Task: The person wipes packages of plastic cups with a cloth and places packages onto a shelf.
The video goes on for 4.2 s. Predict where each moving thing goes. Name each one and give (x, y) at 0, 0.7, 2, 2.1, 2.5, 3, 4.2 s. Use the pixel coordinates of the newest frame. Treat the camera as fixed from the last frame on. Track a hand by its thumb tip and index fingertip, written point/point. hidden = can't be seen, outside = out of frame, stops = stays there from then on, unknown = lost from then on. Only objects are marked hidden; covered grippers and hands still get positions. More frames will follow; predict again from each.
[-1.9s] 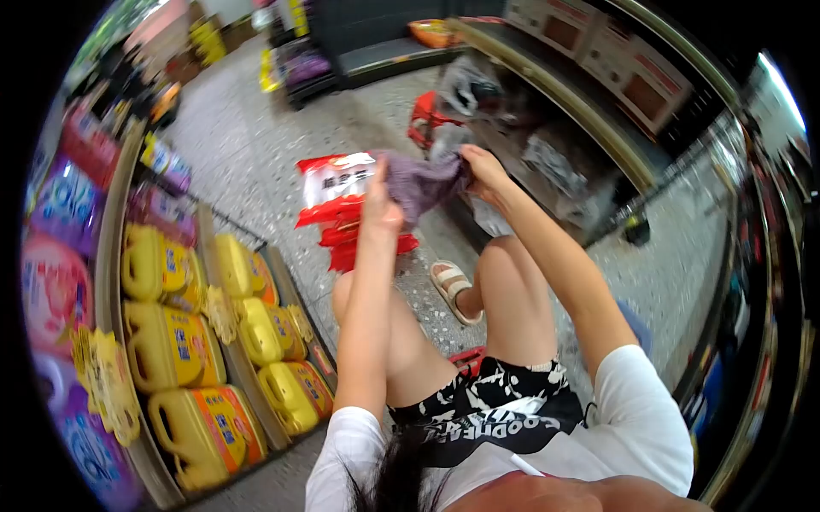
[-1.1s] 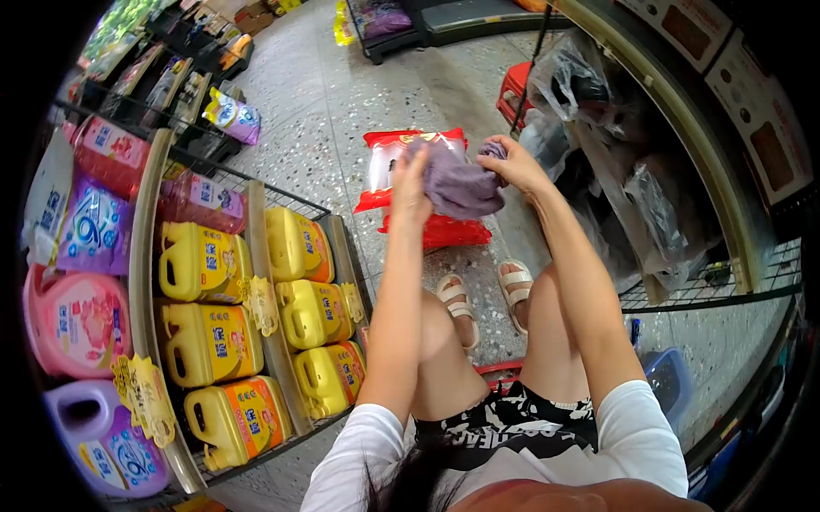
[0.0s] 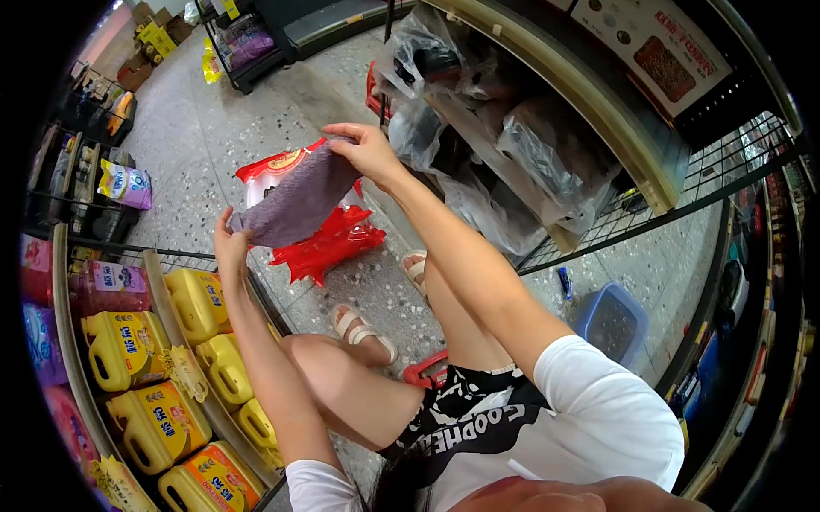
purple cloth: (300, 198) (310, 191) (296, 188) (303, 191) (328, 151) (336, 140) (302, 153)
red and clear package of plastic cups: (282, 183) (282, 183) (282, 183) (282, 183) (287, 193) (291, 190) (298, 173)
left hand: (250, 231)/(233, 209) (243, 229)/(239, 224) (252, 179)/(271, 163) (260, 174)/(278, 162) (266, 198)/(270, 202) (273, 220)/(279, 224) (263, 201)/(259, 206)
right hand: (331, 145)/(324, 133) (363, 143)/(361, 136) (295, 165)/(292, 165) (300, 168)/(296, 168) (334, 121)/(318, 127) (344, 111)/(330, 113) (296, 172)/(299, 144)

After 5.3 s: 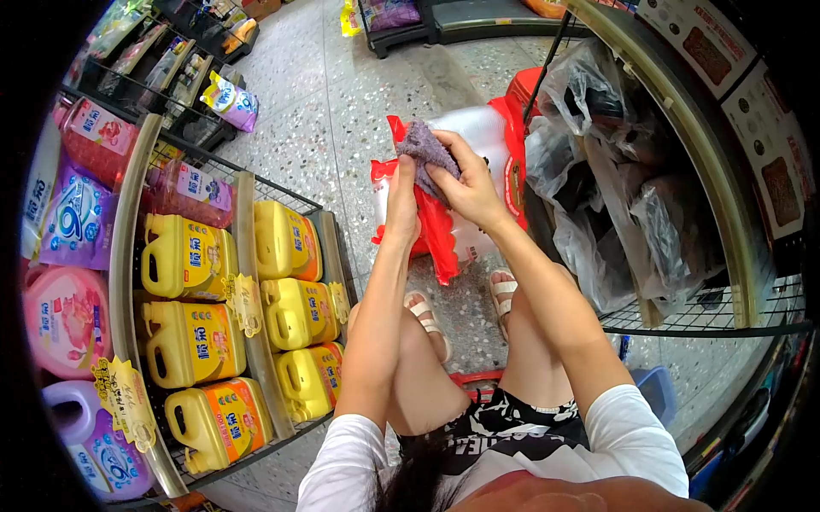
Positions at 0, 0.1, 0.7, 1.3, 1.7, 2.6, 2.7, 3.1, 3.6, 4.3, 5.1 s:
purple cloth: (428, 156) (432, 157) (472, 152) (473, 134) (430, 144) (409, 186) (411, 176) (445, 134) (426, 152) (453, 238) (459, 305)
red and clear package of plastic cups: (464, 173) (471, 172) (488, 180) (463, 183) (456, 183) (420, 170) (424, 169) (458, 184) (447, 181) (428, 289) (447, 322)
left hand: (400, 155)/(422, 146) (402, 156)/(425, 149) (453, 163)/(434, 138) (402, 155)/(431, 150) (398, 156)/(426, 143) (353, 156)/(391, 145) (361, 155)/(396, 145) (407, 158)/(440, 152) (387, 157)/(420, 146) (320, 256)/(362, 236) (405, 352)/(417, 356)
right hand: (430, 165)/(428, 137) (435, 158)/(435, 133) (484, 131)/(474, 116) (472, 145)/(477, 115) (448, 164)/(423, 142) (428, 203)/(403, 189) (428, 196)/(405, 178) (458, 159)/(442, 128) (446, 173)/(426, 147) (479, 262)/(452, 235) (477, 321)/(459, 305)

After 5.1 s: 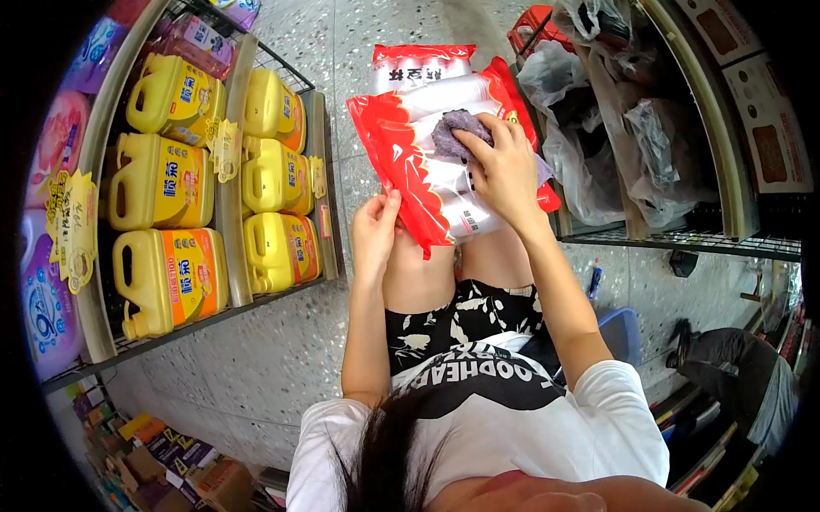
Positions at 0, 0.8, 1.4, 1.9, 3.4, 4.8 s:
purple cloth: (461, 136) (457, 198) (444, 227) (522, 228) (429, 193) (449, 144)
right hand: (477, 158)/(462, 133) (474, 223)/(456, 205) (458, 252)/(441, 237) (521, 251)/(515, 239) (418, 224)/(416, 213) (461, 160)/(445, 145)

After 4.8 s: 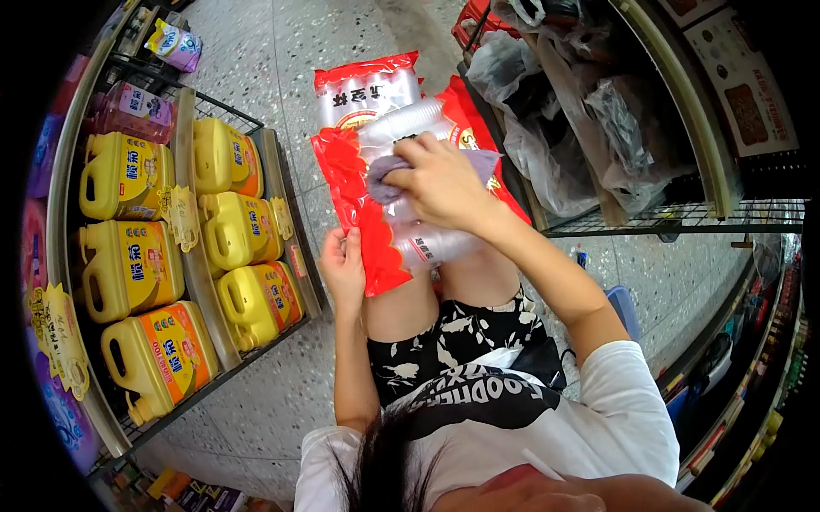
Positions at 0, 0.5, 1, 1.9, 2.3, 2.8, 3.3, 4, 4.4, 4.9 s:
purple cloth: (397, 177) (474, 146) (439, 203) (485, 89) (481, 140) (510, 209) (533, 210) (553, 172) (466, 280) (502, 183)
red and clear package of plastic cups: (413, 189) (418, 184) (411, 171) (414, 189) (410, 189) (410, 186) (398, 156) (425, 211) (421, 208) (413, 213)
left hand: (351, 229)/(356, 232) (344, 213)/(339, 201) (369, 161)/(357, 147) (368, 189)/(334, 155) (364, 189)/(328, 159) (366, 186)/(333, 159) (342, 171)/(305, 142) (442, 282)/(467, 269) (442, 316)/(455, 305) (424, 314)/(433, 307)
right hand: (413, 191)/(393, 179) (491, 164)/(474, 148) (457, 218)/(435, 202) (484, 117)/(485, 89) (487, 167)/(479, 144) (519, 236)/(507, 216) (545, 229)/(535, 208) (559, 183)/(554, 162) (486, 300)/(467, 287) (514, 206)/(498, 184)

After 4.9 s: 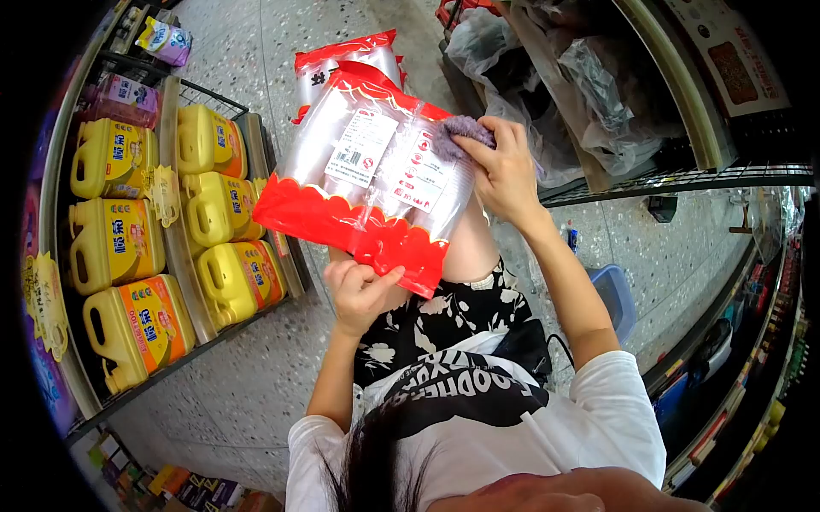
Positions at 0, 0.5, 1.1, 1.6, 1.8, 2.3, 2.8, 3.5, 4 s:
purple cloth: (465, 137) (433, 181) (428, 213) (435, 139) (409, 177) (390, 219) (407, 126) (345, 202) (371, 103)
red and clear package of plastic cups: (375, 173) (375, 176) (382, 175) (372, 176) (377, 176) (378, 174) (370, 177) (375, 171) (360, 178)
left hand: (390, 279)/(398, 270) (363, 265)/(377, 256) (391, 276)/(405, 272) (380, 269)/(391, 265) (351, 256)/(365, 250) (352, 259)/(368, 253) (358, 258)/(372, 255) (361, 260)/(378, 261) (349, 258)/(364, 256)
right hand: (480, 160)/(460, 137) (449, 206)/(432, 182) (439, 238)/(425, 219) (450, 162)/(436, 139) (425, 205)/(408, 181) (397, 243)/(387, 224) (425, 150)/(408, 126) (358, 226)/(341, 203) (389, 122)/(368, 101)

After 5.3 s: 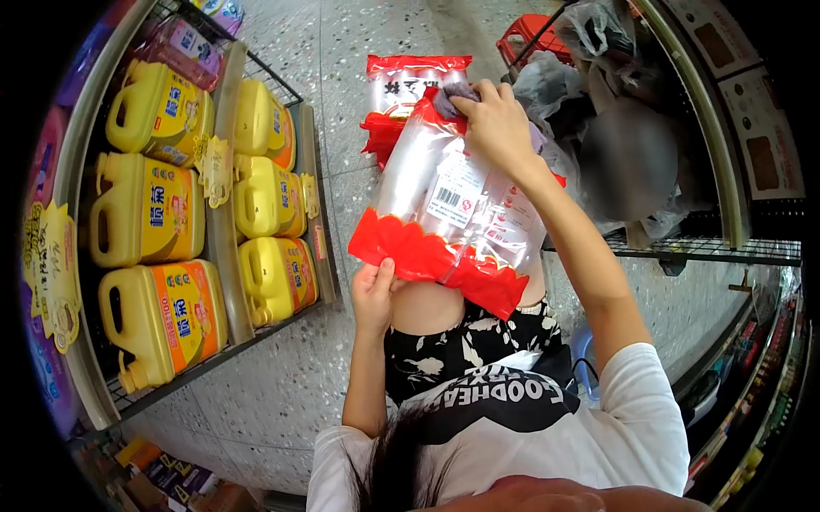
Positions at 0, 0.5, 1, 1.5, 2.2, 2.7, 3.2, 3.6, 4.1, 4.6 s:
purple cloth: (457, 101) (550, 171) (582, 252) (593, 253) (788, 208) (769, 206) (744, 163) (732, 119) (720, 101) (626, 33)
red and clear package of plastic cups: (455, 205) (471, 201) (479, 207) (518, 185) hidden (739, 63) (736, 44) (717, 32) (698, 11) (712, 31)
left hand: (385, 259)/(397, 255) (382, 254)/(386, 242) (368, 182)/(364, 178) (392, 147)/(389, 138) outside outside (686, 2)/outside (663, 0)/outside outside (435, 29)/(434, 29)
right hand: (467, 116)/(452, 103) (565, 181)/(551, 172) (570, 221)/(556, 229) (573, 219)/(562, 179) unknown

